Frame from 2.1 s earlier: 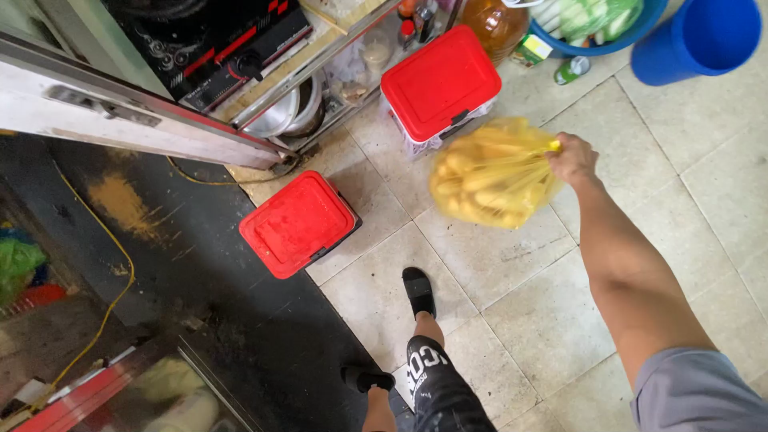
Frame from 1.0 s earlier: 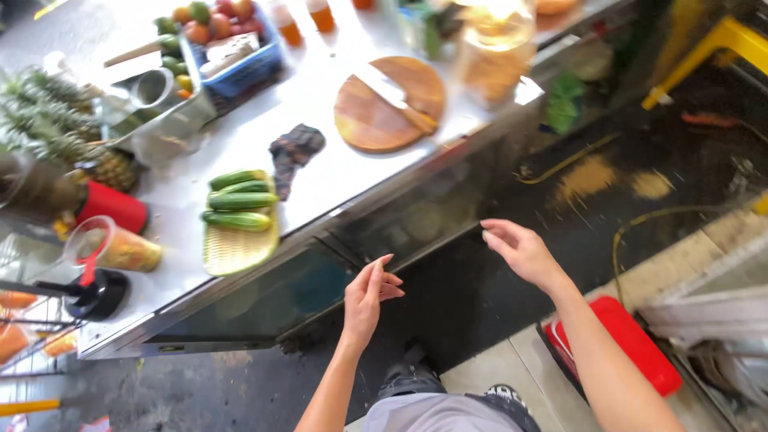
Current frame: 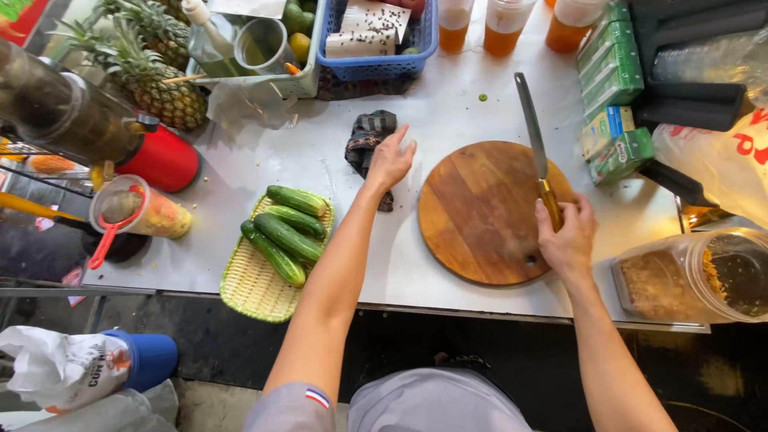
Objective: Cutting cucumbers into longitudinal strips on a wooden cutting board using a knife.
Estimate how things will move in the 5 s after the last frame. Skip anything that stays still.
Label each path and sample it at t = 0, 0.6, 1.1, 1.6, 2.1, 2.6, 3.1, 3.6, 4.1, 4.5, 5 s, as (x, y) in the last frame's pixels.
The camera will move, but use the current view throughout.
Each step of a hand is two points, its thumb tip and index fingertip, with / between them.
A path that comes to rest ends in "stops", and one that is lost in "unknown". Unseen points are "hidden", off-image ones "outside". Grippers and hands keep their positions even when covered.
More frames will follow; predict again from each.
knife with wooden handle: (536, 156) (459, 166) (446, 186) (482, 201) (417, 205) (400, 185) (399, 186) (410, 191) (412, 200) (418, 203) (441, 193)
woven basket with green rim: (276, 257) (290, 248) stops
green cucumber: (298, 200) (298, 200) (329, 196) (342, 169) (405, 191) (405, 187) (406, 187) (414, 188) (412, 186) (404, 190) (424, 176)
left hand: (419, 150)/(407, 129) (276, 214)/(275, 200) (320, 202)/(339, 182) (357, 184)/(355, 162) (420, 202)/(409, 185) (406, 193)/(405, 181) (406, 191)/(407, 180) (410, 195)/(410, 186) (407, 195)/(408, 184) (388, 192)/(395, 186) (411, 169)/(405, 166)
right hand: (538, 209)/(555, 206) (477, 215)/(484, 203) (464, 251)/(472, 244) (484, 263)/(494, 251) (440, 257)/(452, 236) (438, 249)/(444, 226) (435, 252)/(443, 230) (440, 256)/(449, 238) (437, 260)/(445, 246) (436, 253)/(443, 244) (461, 251)/(467, 240)

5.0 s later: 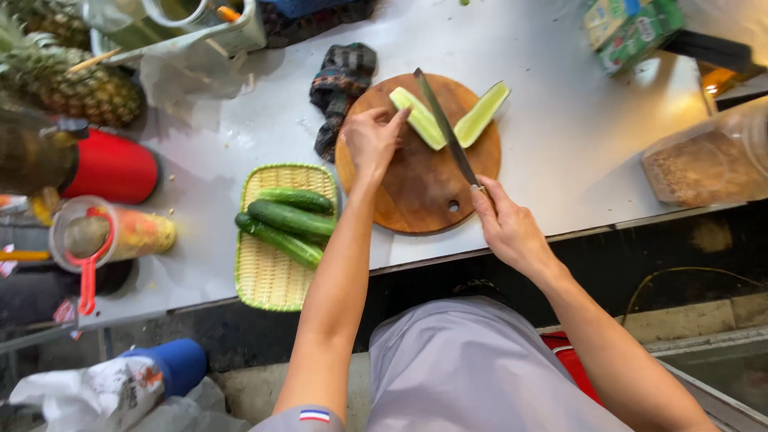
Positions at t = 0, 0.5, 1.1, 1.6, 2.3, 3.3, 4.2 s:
knife with wooden handle: (451, 138) (425, 166) (458, 154) (450, 143) (442, 145) (443, 152) (426, 145)
green cucumber: (419, 118) (434, 105) stops
green cucumber: (295, 200) (308, 204) (309, 156) (415, 149) (419, 150) (403, 163) (402, 148)
left hand: (399, 110)/(390, 107) (297, 203)/(310, 178) (312, 176)/(316, 147) (414, 162)/(409, 136) (418, 164)/(411, 140) (400, 171)/(393, 157) (413, 153)/(394, 125)
right hand: (476, 196)/(478, 181) (460, 209)/(460, 193) (480, 205)/(481, 193) (474, 198)/(477, 180) (465, 193)/(465, 178) (466, 204)/(470, 183) (457, 204)/(458, 182)

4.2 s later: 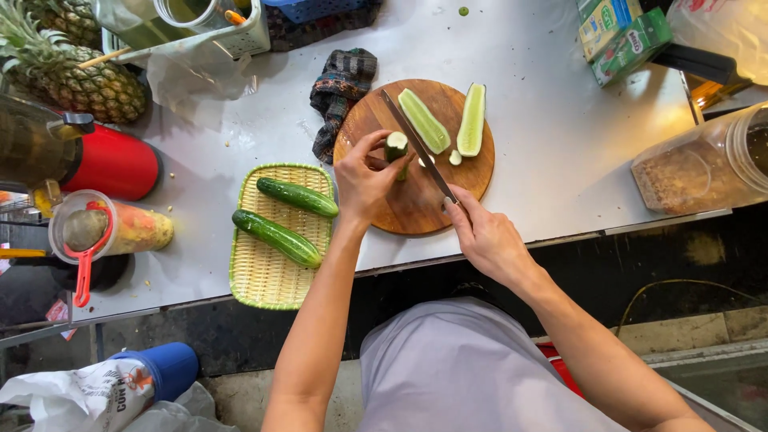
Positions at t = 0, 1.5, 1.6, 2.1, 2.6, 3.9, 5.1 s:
knife with wooden handle: (420, 150) (413, 163) (412, 163) (412, 171) (418, 157) (423, 183) (414, 166)
green cucumber: (396, 150) (399, 149) (398, 148) (401, 147) (399, 164) (406, 170) (405, 171)
left hand: (407, 158)/(388, 131) (388, 150)/(384, 141) (388, 151)/(386, 141) (389, 151)/(387, 141) (394, 156)/(388, 144) (405, 176)/(398, 153) (404, 174)/(396, 156)
right hand: (450, 207)/(451, 186) (445, 221)/(444, 195) (445, 221)/(445, 196) (438, 217)/(440, 196) (442, 205)/(441, 191) (445, 227)/(445, 205) (441, 210)/(443, 191)

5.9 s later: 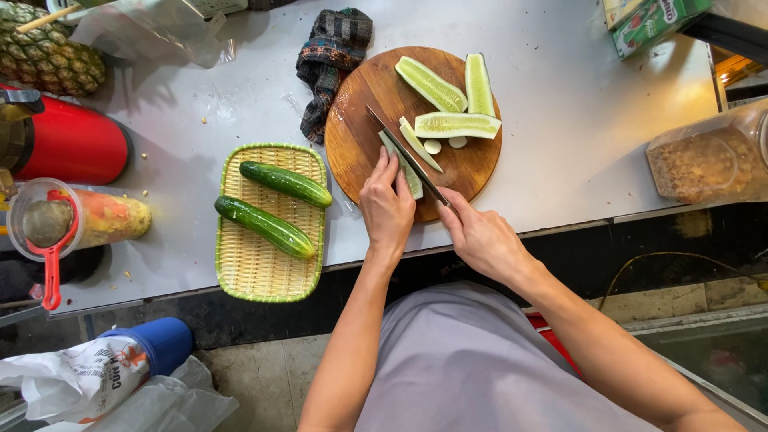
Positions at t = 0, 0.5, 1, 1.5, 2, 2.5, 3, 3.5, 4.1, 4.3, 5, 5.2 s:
knife with wooden handle: (412, 162) (421, 165) (406, 163) (408, 164) (410, 163) (404, 155) (408, 159) (413, 176) (406, 158) (402, 159) (393, 153) (408, 169)
left hand: (402, 170)/(393, 150) (398, 166)/(392, 146) (398, 173)/(394, 143) (392, 165)/(386, 144) (402, 173)/(397, 148) (403, 177)/(397, 150) (396, 170)/(390, 145) (395, 174)/(392, 148) (392, 167)/(386, 142) (391, 168)/(387, 142) stops
right hand: (442, 211)/(440, 187) (451, 222)/(451, 197) (439, 219)/(439, 191) (440, 220)/(438, 194) (442, 221)/(442, 194) (437, 213)/(435, 189) (441, 219)/(441, 193) (444, 232)/(444, 205) (436, 217)/(437, 191) (434, 216)/(435, 191) (424, 206)/(423, 182) (438, 221)/(438, 197)

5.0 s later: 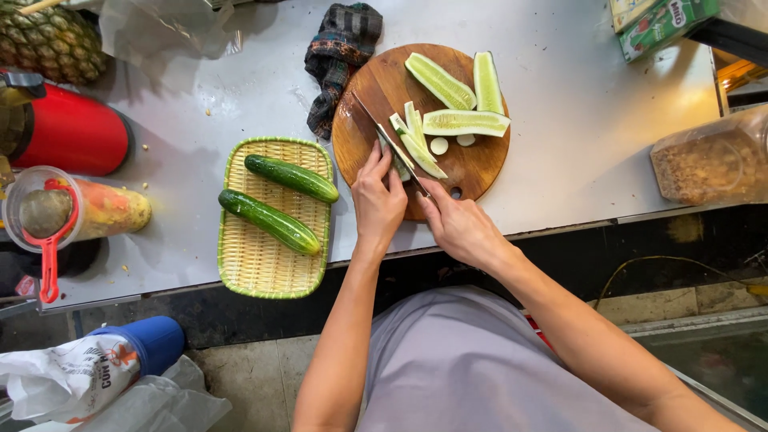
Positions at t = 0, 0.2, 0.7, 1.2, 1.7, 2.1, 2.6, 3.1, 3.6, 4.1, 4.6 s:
knife with wooden handle: (394, 148) (409, 165) (399, 156) (391, 150) (398, 155) (399, 159) (405, 157) (395, 157) (401, 167) (417, 148) (408, 188)
green cucumber: (395, 157) (390, 154) (391, 151) (389, 154) (389, 152) (390, 153) (387, 164) (389, 153) (390, 156) (407, 155) (428, 141)
cucumber half: (466, 124) (466, 124) (466, 124) (466, 124) (466, 124) (466, 124) (466, 124) (466, 124) (466, 124) (466, 124) (481, 117)
left hand: (392, 168)/(387, 142) (386, 167)/(379, 144) (392, 170)/(387, 142) (391, 170)/(386, 146) (392, 170)/(387, 142) (393, 171)/(387, 143) (385, 172)/(382, 161) (391, 166)/(389, 156) (392, 170)/(389, 156) (397, 157)/(393, 141) (458, 121)/(483, 99)
right hand: (425, 201)/(424, 177) (439, 217)/(438, 193) (432, 213)/(433, 187) (429, 209)/(426, 183) (429, 215)/(430, 189) (431, 221)/(433, 194) (432, 213)/(434, 188) (431, 216)/(432, 191) (431, 222)/(432, 196) (450, 209)/(447, 188) (446, 229)/(440, 212)

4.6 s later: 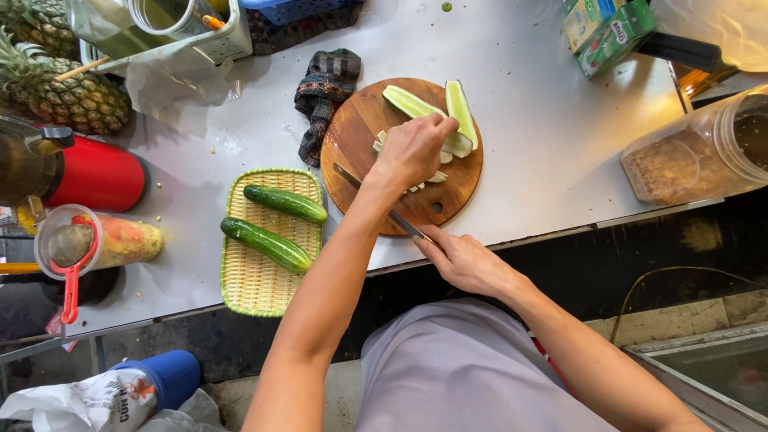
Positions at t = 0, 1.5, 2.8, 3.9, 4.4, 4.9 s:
knife with wooden handle: (386, 209) (394, 193) (382, 177) (377, 182) (379, 189) (377, 180)
cucumber half: (449, 142) (381, 187) (379, 188) (378, 189) (379, 192) (378, 185)
left hand: (429, 147)/(448, 126) (379, 194)/(372, 171) (376, 195)/(370, 175) (377, 197)/(371, 176) (379, 201)/(374, 179) (378, 193)/(372, 171)
right hand: (421, 243)/(419, 229) (421, 244)/(423, 221) (414, 226)/(414, 204) (409, 231)/(410, 208) (410, 234)/(410, 213) (409, 228)/(410, 206)

